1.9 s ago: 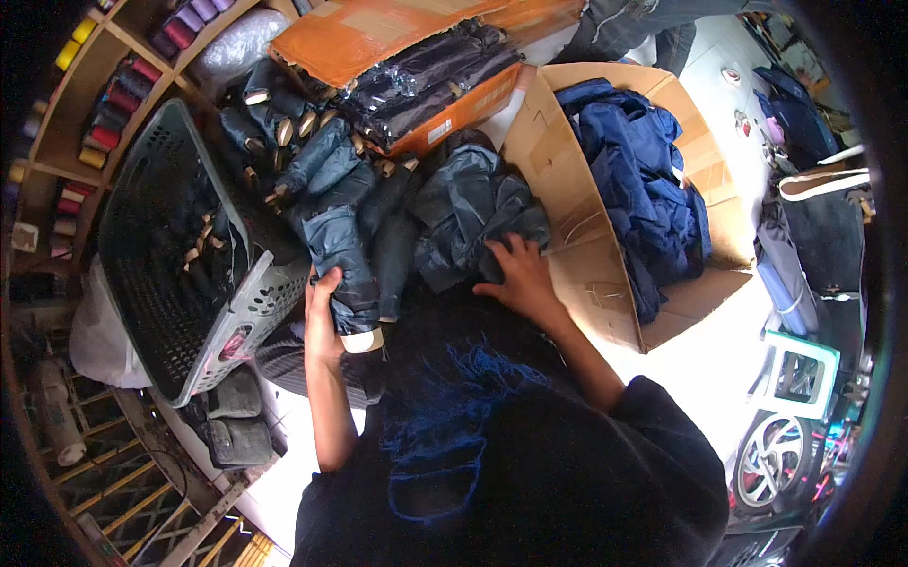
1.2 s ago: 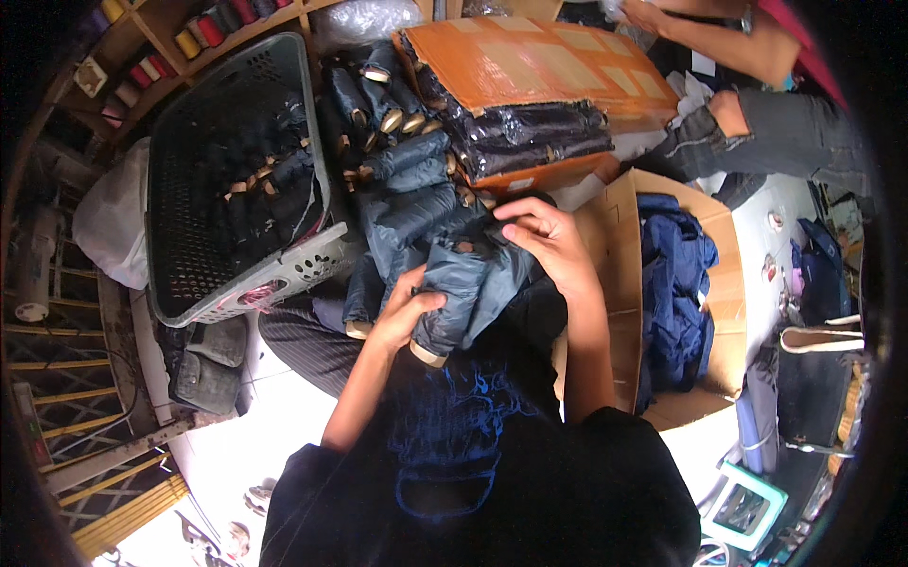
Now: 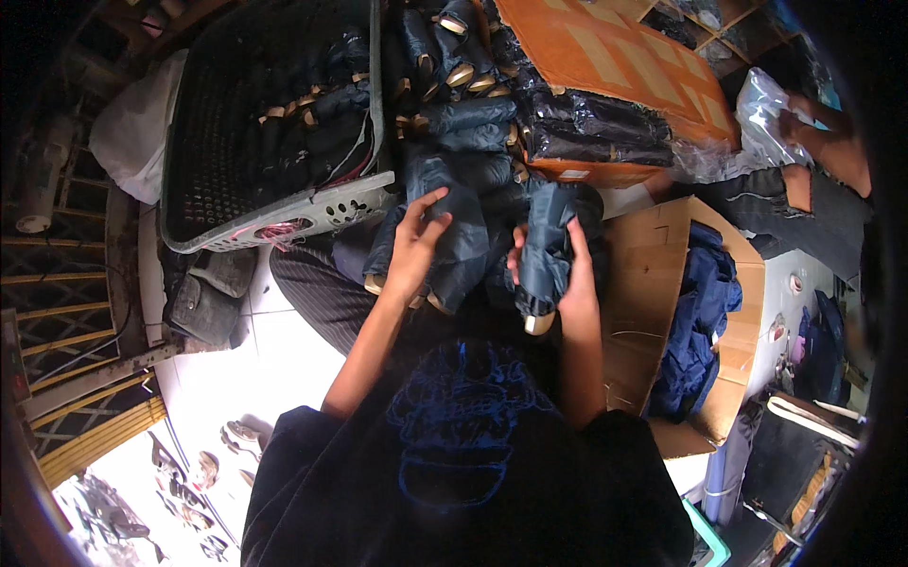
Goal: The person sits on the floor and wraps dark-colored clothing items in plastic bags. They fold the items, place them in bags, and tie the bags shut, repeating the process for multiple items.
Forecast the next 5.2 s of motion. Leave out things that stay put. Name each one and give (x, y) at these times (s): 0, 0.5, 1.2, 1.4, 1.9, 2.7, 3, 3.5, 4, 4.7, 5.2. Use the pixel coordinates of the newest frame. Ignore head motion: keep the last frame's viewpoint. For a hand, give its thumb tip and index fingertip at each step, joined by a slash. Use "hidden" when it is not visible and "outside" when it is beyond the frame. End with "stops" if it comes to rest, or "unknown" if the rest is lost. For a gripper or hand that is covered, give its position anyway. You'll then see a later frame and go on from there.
folded dark blue umbrella with tan handle: (545, 255) (512, 302) (504, 285) (502, 290) (508, 284) (493, 285) (492, 284) (492, 285) (496, 291) (494, 282) (495, 277)
blue-grey fabric umbrella sleeve: (457, 234) (439, 191) (444, 199) (438, 203) (432, 192) (433, 202) (430, 201) (431, 208) (438, 210) (430, 213) (425, 213)
left hand: (453, 220)/(447, 197) (443, 248)/(444, 231) (442, 243)/(440, 237) (455, 253)/(459, 246) (450, 250)/(458, 238) (442, 260)/(432, 244) (448, 264)/(438, 245) (438, 260)/(447, 234) (445, 274)/(456, 251) (445, 264)/(445, 249) (447, 264)/(445, 250)
right hand: (575, 214)/(524, 229) (509, 282)/(491, 275) (494, 281)/(484, 248) (486, 297)/(486, 234) (491, 285)/(486, 227) (496, 276)/(480, 238) (496, 273)/(481, 240) (493, 284)/(488, 238) (495, 286)/(487, 237) (491, 266)/(483, 235) (486, 266)/(485, 236)

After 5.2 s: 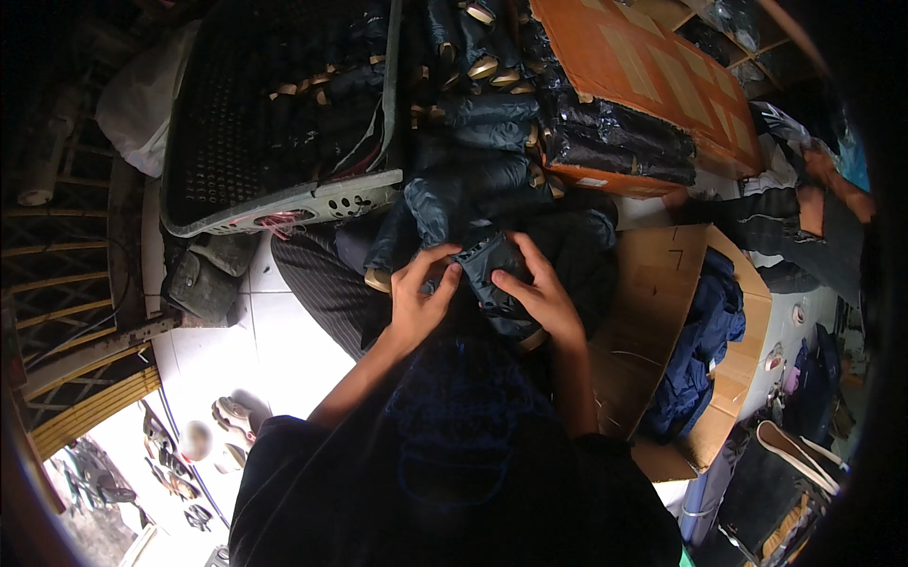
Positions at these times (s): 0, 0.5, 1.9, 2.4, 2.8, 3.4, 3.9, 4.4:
folded dark blue umbrella with tan handle: (501, 286) (503, 283) (504, 270) (513, 270) (510, 271) (508, 268) (544, 284) (544, 277)
blue-grey fabric umbrella sleeve: (436, 211) (442, 212) (445, 211) (476, 200) (479, 207) (511, 171) (520, 161) (487, 173)
left hand: (453, 266)/(452, 252) (454, 264)/(450, 254) (482, 257)/(476, 228) (504, 236)/(505, 226) (476, 223)/(489, 220) (471, 237)/(491, 198) (518, 236)/(552, 198) (470, 176)/(476, 149)
right hand: (493, 274)/(495, 241) (488, 276)/(496, 220) (488, 275)/(504, 223) (500, 276)/(510, 225) (500, 284)/(511, 228) (505, 284)/(498, 226) (543, 304)/(537, 242) (552, 269)/(534, 220)

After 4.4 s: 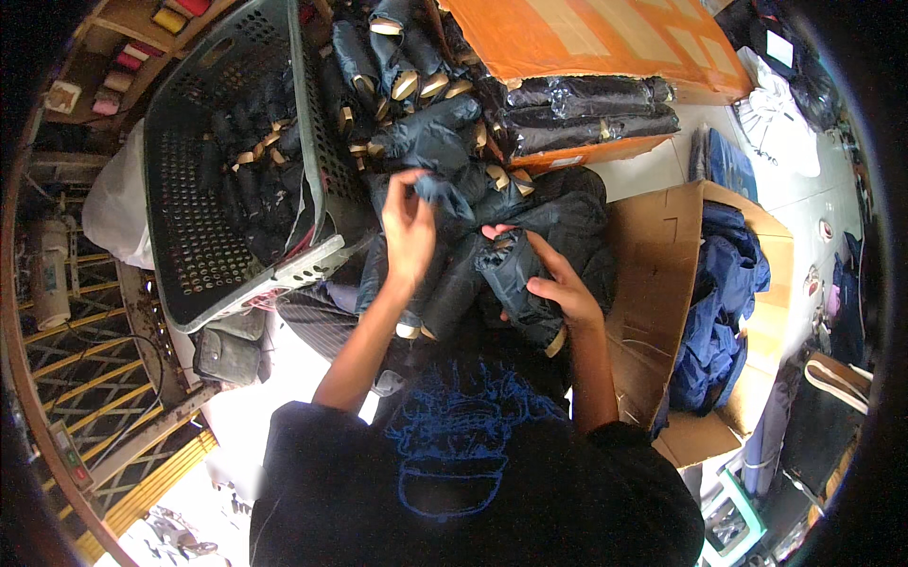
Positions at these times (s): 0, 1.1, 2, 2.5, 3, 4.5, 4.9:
folded dark blue umbrella with tan handle: (522, 291) (520, 304) (512, 295) (512, 278) (518, 277) (463, 276) (445, 258)
blue-grey fabric umbrella sleeve: (444, 193) (447, 197) (443, 212) (452, 208) (466, 201) (389, 187) (397, 198)
left hand: (428, 201)/(425, 172) (469, 249)/(470, 228) (466, 269)/(459, 258) (479, 259)/(470, 246) (505, 269)/(505, 258) (440, 231)/(434, 217) (438, 250)/(456, 230)
right hand: (525, 284)/(503, 230) (520, 278)/(509, 255) (498, 277)/(505, 255) (494, 284)/(518, 249) (511, 277)/(525, 251) (461, 314)/(477, 246) (456, 290)/(462, 260)

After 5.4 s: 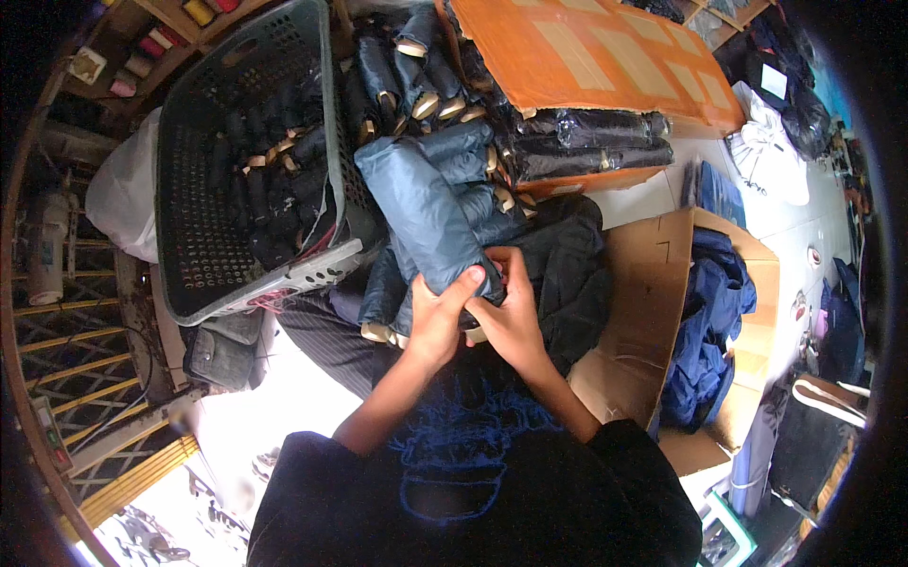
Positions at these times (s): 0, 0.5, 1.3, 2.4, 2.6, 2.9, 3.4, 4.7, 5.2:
folded dark blue umbrella with tan handle: (443, 248) (463, 229) (417, 233) (413, 217) (405, 213) stops
blue-grey fabric umbrella sleeve: (421, 215) (455, 211) (409, 224) (408, 210) (401, 206) stops
blue-grey fabric umbrella sleeve: hidden hidden hidden (555, 237) (563, 202) (529, 226) (434, 200) (403, 177) (418, 172)
folded dark blue umbrella with white logo: hidden hidden hidden hidden hidden hidden hidden (270, 103) (556, 250)
left hand: (472, 270)/(470, 260) (503, 274)/(491, 268) (424, 241)/(436, 223) (431, 255)/(401, 219) (465, 274)/(455, 243) (480, 233)/(485, 228) (428, 237)/(410, 227) (270, 100)/(270, 95) (484, 220)/(471, 191)
right hand: (461, 295)/(484, 251) (477, 289)/(496, 261) (451, 299)/(449, 271) (590, 230)/(594, 222) (612, 208)/(613, 207) (576, 192)/(578, 185) (476, 205)/(481, 193) (452, 225)/(445, 206) (579, 219)/(543, 214)

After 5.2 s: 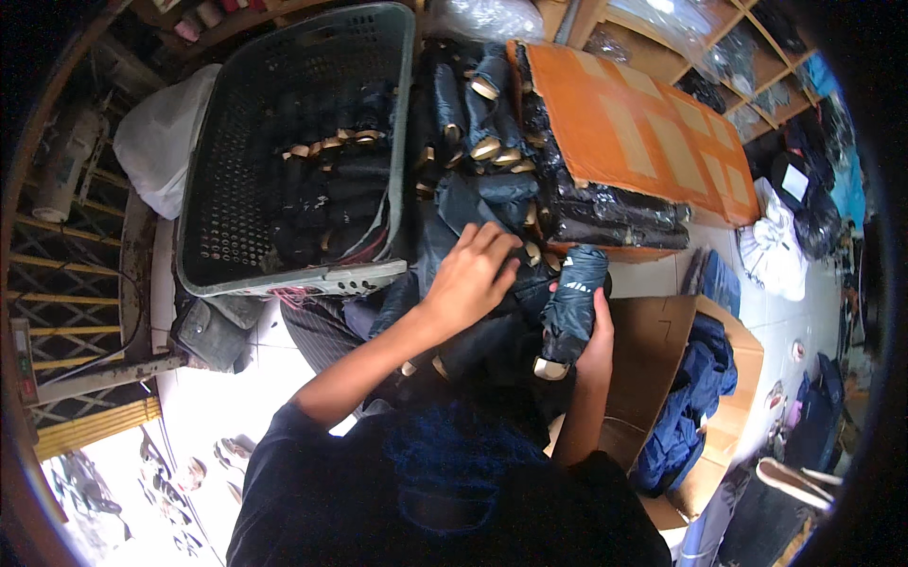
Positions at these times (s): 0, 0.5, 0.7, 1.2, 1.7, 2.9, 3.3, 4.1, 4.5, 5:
blue-grey fabric umbrella sleeve: (467, 210) (470, 207) (463, 198) (480, 201) (504, 241) (513, 243) (517, 240) (505, 238) (497, 247) (495, 248)
folded dark blue umbrella with white logo: (572, 309) (528, 332) (526, 336) (524, 338) (522, 338) (519, 329) (521, 331) (500, 333) (539, 349) (518, 339)
left hand: (516, 269)/(512, 240) (489, 255)/(481, 234) (488, 250)/(482, 231) (490, 249)/(486, 238) (494, 291)/(495, 285) (477, 298)/(476, 289) (485, 298)/(483, 293) (460, 281)/(460, 277) (478, 275)/(483, 268) (481, 296)/(481, 289)
right hand: (599, 286)/(566, 274) (538, 317)/(514, 297) (533, 322)/(508, 301) (531, 326)/(506, 305) (522, 331)/(514, 277) (500, 340)/(529, 278) (505, 339)/(535, 281) (488, 339)/(512, 285) (546, 354)/(527, 300) (522, 340)/(517, 292)

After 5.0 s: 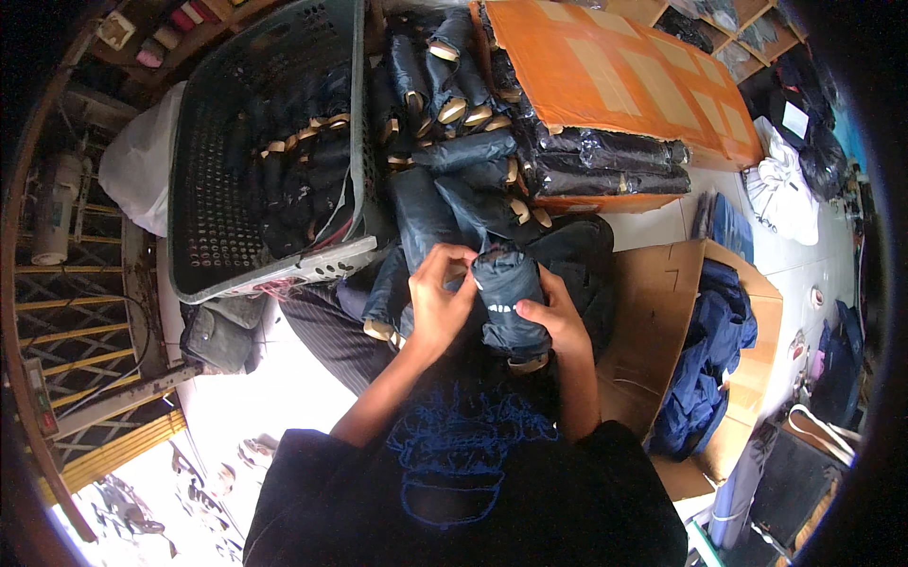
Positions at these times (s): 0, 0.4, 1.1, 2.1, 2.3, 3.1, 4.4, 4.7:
blue-grey fabric umbrella sleeve: (475, 211) (467, 207) (473, 211) (493, 229) (490, 229) (461, 231) (433, 220) (423, 259)
folded dark blue umbrella with white logo: (512, 305) (517, 307) (508, 301) (523, 295) (525, 296) (512, 286) (505, 289) (501, 280)
left hand: (468, 264)/(466, 255) (468, 260)/(461, 255) (453, 279)/(453, 251) (477, 271)/(474, 266) (478, 272)/(474, 266) (472, 284)/(467, 283) (463, 280)/(465, 264) (478, 302)/(481, 288)
right hand: (515, 305)/(506, 255) (519, 318)/(512, 243) (500, 314)/(499, 254) (514, 317)/(519, 263) (512, 312)/(522, 259) (508, 301)/(517, 252) (488, 303)/(521, 245) (493, 294)/(507, 238)

